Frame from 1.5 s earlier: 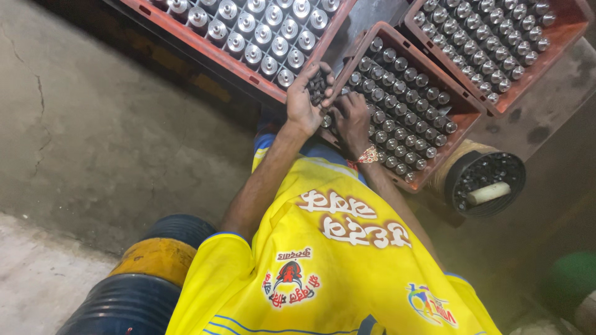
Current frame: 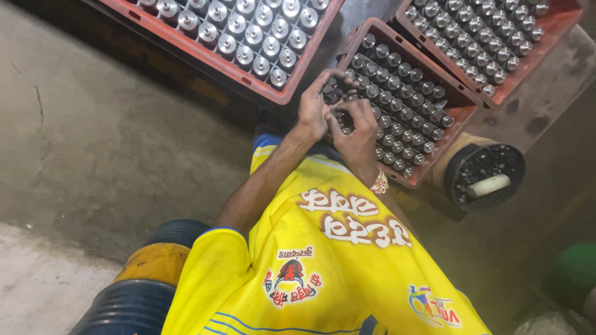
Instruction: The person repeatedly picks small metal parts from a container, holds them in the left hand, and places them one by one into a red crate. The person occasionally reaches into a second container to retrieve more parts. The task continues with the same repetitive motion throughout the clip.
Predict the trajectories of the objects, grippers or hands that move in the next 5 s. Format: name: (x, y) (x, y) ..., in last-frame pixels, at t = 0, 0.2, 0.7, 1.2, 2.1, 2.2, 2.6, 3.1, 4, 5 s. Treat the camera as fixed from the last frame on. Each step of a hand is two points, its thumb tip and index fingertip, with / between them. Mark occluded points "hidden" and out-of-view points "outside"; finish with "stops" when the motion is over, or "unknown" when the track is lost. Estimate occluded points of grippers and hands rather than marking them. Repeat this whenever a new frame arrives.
handful of small dark metal parts: (332, 91) (329, 89) (324, 87) (335, 92) (334, 95) (334, 95) (340, 97) (338, 98) hidden (369, 108)
left hand: (326, 73)/(339, 77) (322, 71)/(335, 74) (316, 69)/(330, 72) (327, 74)/(350, 70) (331, 77)/(353, 76) (331, 76)/(353, 75) (338, 75)/(365, 71) (340, 79)/(364, 78) (389, 110)/(402, 105) (349, 70)/(378, 65)
right hand: (332, 117)/(339, 110) (341, 115)/(348, 110) (339, 126)/(344, 116) (350, 100)/(354, 92) (359, 116)/(364, 112) (358, 113)/(366, 110) (357, 104)/(363, 98) (370, 130)/(376, 125) (386, 102)/(370, 88) (393, 95)/(380, 94)

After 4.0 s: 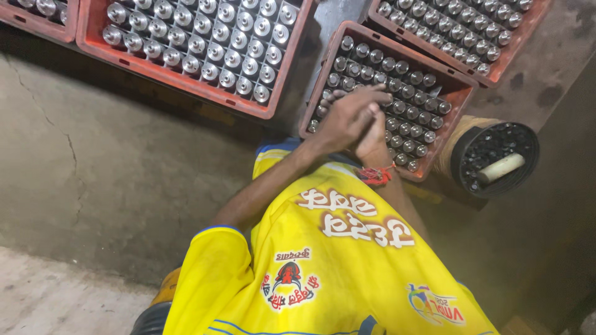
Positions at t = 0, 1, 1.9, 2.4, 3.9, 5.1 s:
handful of small dark metal parts: hidden (352, 106) (332, 102) (331, 103) (339, 112) (343, 112)
left hand: (371, 104)/(386, 97) (325, 73)/(356, 62) (325, 80)/(342, 83) (325, 81)/(339, 86) (334, 89)/(350, 95) (345, 85)/(373, 87)
right hand: (373, 97)/(355, 86) (371, 90)/(358, 91) (354, 127)/(358, 120) (384, 123)/(387, 119) (368, 118)/(369, 117) (357, 112)/(361, 103)

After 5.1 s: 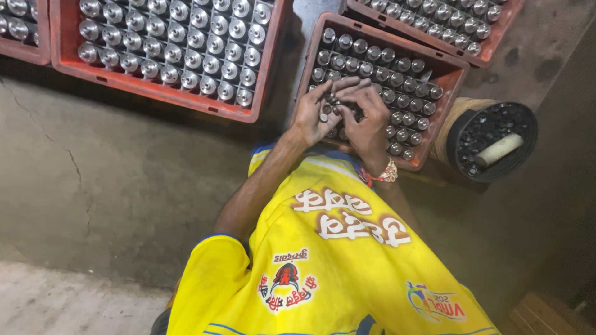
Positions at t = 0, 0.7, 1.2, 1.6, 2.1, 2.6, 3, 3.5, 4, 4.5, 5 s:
handful of small dark metal parts: (329, 106) (327, 107) (331, 104) (327, 111) (324, 107) (321, 104) (328, 104) (328, 108) (324, 106) (331, 106) (333, 119)
left hand: (328, 78)/(357, 78) (328, 85)/(346, 90) (333, 83)/(356, 83) (331, 91)/(353, 93) (327, 88)/(345, 92) (325, 86)/(341, 91) (333, 84)/(356, 88) (332, 89)/(353, 92) (330, 85)/(348, 88) (333, 83)/(358, 90) (339, 93)/(359, 103)
right hand: (342, 106)/(345, 96) (391, 124)/(398, 122) (347, 115)/(350, 108) (335, 122)/(339, 113) (413, 121)/(420, 121) (405, 126)/(412, 123) (388, 112)/(389, 111) (369, 120)/(376, 118) (415, 131)/(428, 124) (398, 117)/(401, 109) (357, 120)/(362, 115)

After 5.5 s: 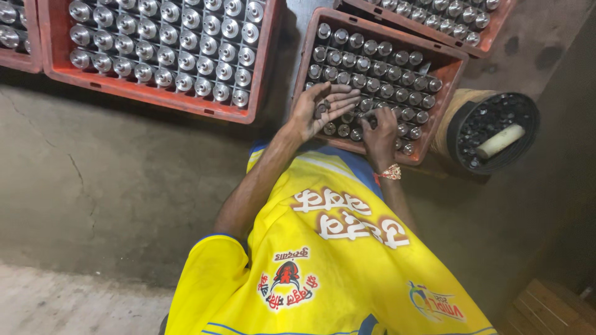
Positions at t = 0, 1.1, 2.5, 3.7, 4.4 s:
left hand: (326, 84)/(348, 90) (325, 78)/(352, 89) (328, 83)/(344, 92) (337, 83)/(359, 93) (335, 93)/(354, 101)
right hand: (362, 122)/(369, 119) (385, 121)/(385, 114) (385, 117)/(391, 115) (343, 114)/(350, 107) (401, 126)/(410, 128)

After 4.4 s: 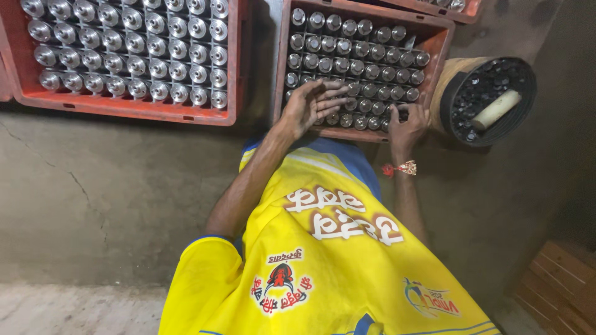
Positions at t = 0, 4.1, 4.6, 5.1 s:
right hand: (392, 104)/(401, 106) (394, 126)/(407, 116) (400, 124)/(413, 115) (411, 113)/(419, 110)

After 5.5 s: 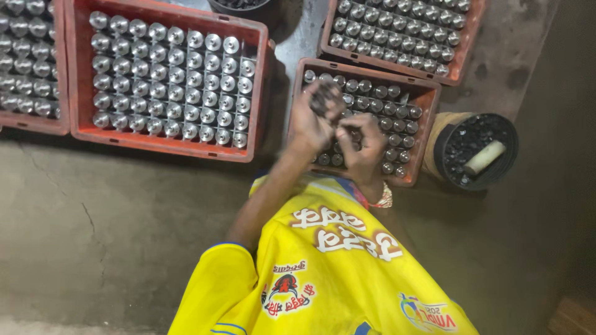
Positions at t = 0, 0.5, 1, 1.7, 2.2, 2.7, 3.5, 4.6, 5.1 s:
handful of small dark metal parts: (323, 100) (332, 133) (355, 120) (332, 132) (332, 144) (340, 123) (312, 131) (291, 175) (313, 152)
left hand: (315, 81)/(327, 81) (323, 118)/(338, 116) (347, 102)/(366, 97) (324, 112)/(338, 114) (327, 126)/(337, 131) (330, 105)/(342, 119) (303, 116)/(313, 127) (280, 156)/(290, 165) (308, 132)/(314, 142)
right hand: (342, 133)/(345, 126) (332, 154)/(339, 149) (343, 141)/(353, 138) (337, 156)/(340, 150) (336, 160)/(342, 151) (343, 141)/(350, 131) (283, 46)/(272, 41) (323, 34)/(325, 30) (408, 175)/(418, 168)

